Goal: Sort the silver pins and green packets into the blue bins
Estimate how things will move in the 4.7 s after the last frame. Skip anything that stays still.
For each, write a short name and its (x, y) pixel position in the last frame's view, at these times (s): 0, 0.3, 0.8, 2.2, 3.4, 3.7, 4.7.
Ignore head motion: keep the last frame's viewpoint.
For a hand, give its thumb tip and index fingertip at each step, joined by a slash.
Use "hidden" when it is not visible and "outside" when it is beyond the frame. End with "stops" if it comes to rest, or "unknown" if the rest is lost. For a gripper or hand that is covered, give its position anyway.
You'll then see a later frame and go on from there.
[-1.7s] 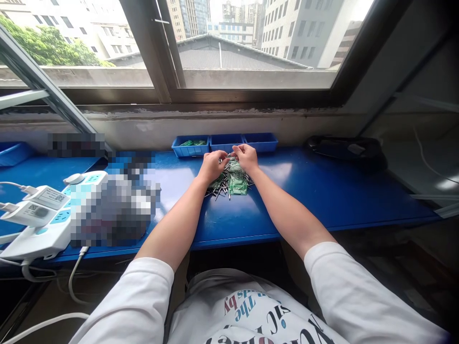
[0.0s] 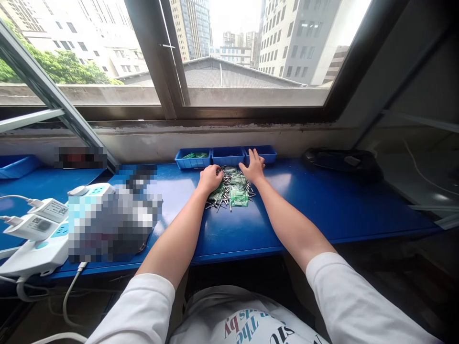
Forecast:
green packet: hidden hidden hidden (228, 174) (205, 150) (201, 155) (201, 155)
left hand: (222, 171)/(221, 169) (225, 174)/(223, 170) (227, 175)/(225, 172) (226, 170)/(225, 171) (212, 162)/(207, 151) (207, 161)/(197, 149) (223, 178)/(224, 179)
right hand: (240, 164)/(248, 150) (233, 172)/(233, 164) (233, 173)/(233, 175) (228, 170)/(231, 169) (235, 169)/(233, 164) (233, 171)/(231, 165) (230, 178)/(229, 179)

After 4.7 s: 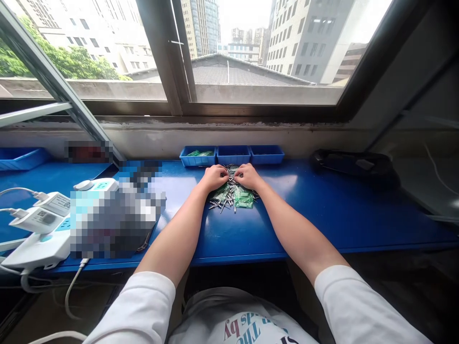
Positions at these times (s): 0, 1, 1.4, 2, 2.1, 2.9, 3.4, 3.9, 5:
silver pin: hidden (232, 166) (233, 167) (255, 149) (259, 148) hidden hidden hidden hidden
left hand: (228, 177)/(228, 178) (229, 169)/(230, 169) (230, 169)/(232, 168) (224, 170)/(224, 168) (224, 171)/(225, 168) (226, 173)/(226, 172) (226, 173)/(227, 172) stops
right hand: (234, 177)/(234, 179) (236, 167)/(234, 169) (237, 169)/(236, 168) (251, 164)/(256, 151) (252, 165)/(258, 150) (238, 175)/(236, 174) (236, 176)/(237, 178) (235, 169)/(233, 170) (236, 168)/(236, 167)

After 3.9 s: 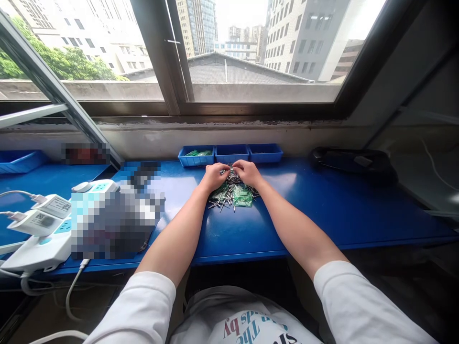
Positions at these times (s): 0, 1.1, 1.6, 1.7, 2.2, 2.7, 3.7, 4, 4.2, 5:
silver pin: (231, 167) (232, 165) (236, 160) (243, 154) hidden hidden hidden hidden hidden hidden
left hand: (229, 171)/(231, 170) (227, 168)/(229, 170) (224, 166)/(225, 166) (222, 166)/(224, 166) (223, 169)/(224, 168) (223, 170)/(223, 168) (226, 170)/(225, 167) (232, 171)/(233, 171) (230, 169)/(231, 172) (227, 167)/(228, 170)
right hand: (234, 168)/(231, 169) (235, 167)/(235, 166) (242, 162)/(240, 159) (248, 161)/(246, 154) (253, 162)/(254, 152) (246, 170)/(248, 167) (241, 164)/(245, 164) (235, 163)/(239, 165) (234, 164)/(239, 166) (235, 167)/(235, 167)

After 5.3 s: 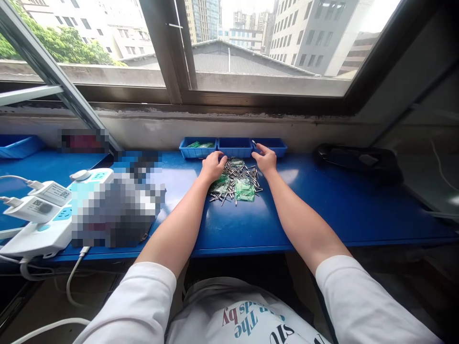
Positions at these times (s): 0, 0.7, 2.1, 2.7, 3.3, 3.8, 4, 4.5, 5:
silver pin: hidden hidden hidden (213, 154) (233, 159) (234, 156) (253, 144) hidden hidden
left hand: (226, 157)/(224, 155) (220, 158)/(217, 155) (208, 164)/(207, 164) (212, 157)/(212, 156) (230, 158)/(231, 158) (228, 155)/(229, 152) (220, 153)/(220, 150) (221, 161)/(221, 160) (224, 163)/(223, 163)
right hand: (253, 153)/(255, 145) (259, 156)/(266, 140) (250, 160)/(247, 155) (249, 159)/(246, 155) (234, 163)/(234, 161) (240, 158)/(238, 156) (252, 156)/(253, 146) (253, 158)/(254, 147) (240, 168)/(241, 168)

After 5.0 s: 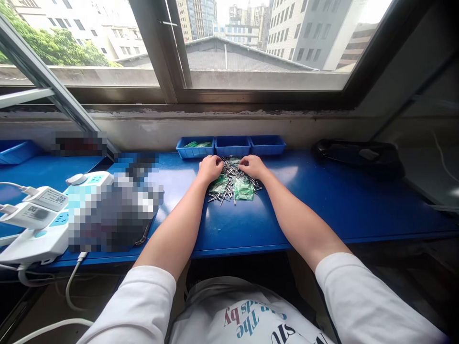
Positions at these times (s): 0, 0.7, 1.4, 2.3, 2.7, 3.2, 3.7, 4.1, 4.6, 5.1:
silver pin: hidden hidden hidden hidden (232, 159) (233, 157) (240, 152) hidden hidden hidden
left hand: (223, 162)/(221, 162) (223, 162)/(222, 160) (224, 162)/(222, 160) (224, 162)/(223, 162) (230, 163)/(231, 160) (231, 161)/(233, 163) (229, 158)/(228, 156) (218, 159)/(219, 158) (221, 161)/(222, 160) (225, 163)/(224, 162)
right hand: (239, 166)/(240, 166) (236, 168)/(239, 167) (236, 166)/(241, 164) (236, 170)/(237, 171) (234, 165)/(236, 166) (234, 154)/(237, 160) (241, 152)/(240, 154) (252, 156)/(256, 144) (243, 161)/(241, 160) (236, 168)/(237, 169)

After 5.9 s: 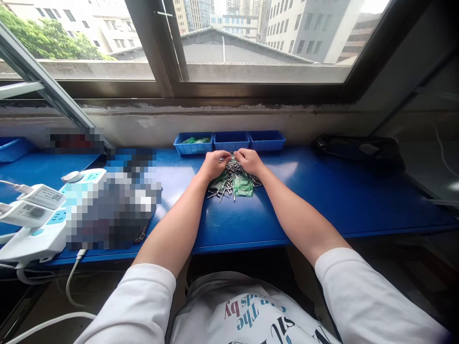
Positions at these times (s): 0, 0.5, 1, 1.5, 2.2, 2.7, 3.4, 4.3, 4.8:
left hand: (230, 158)/(232, 158) (229, 157)/(229, 152) (220, 156)/(220, 154) (225, 160)/(223, 157) (226, 161)/(225, 159) (226, 161)/(225, 159) (231, 159)/(233, 159) (218, 149)/(218, 147) (219, 154)/(218, 150)
right hand: (233, 153)/(235, 160) (236, 152)/(235, 153) (237, 157)/(240, 139) (238, 159)/(239, 159) (233, 164)/(236, 165) (234, 161)/(233, 164) (233, 153)/(232, 155) (234, 154)/(233, 148) (238, 158)/(241, 140)

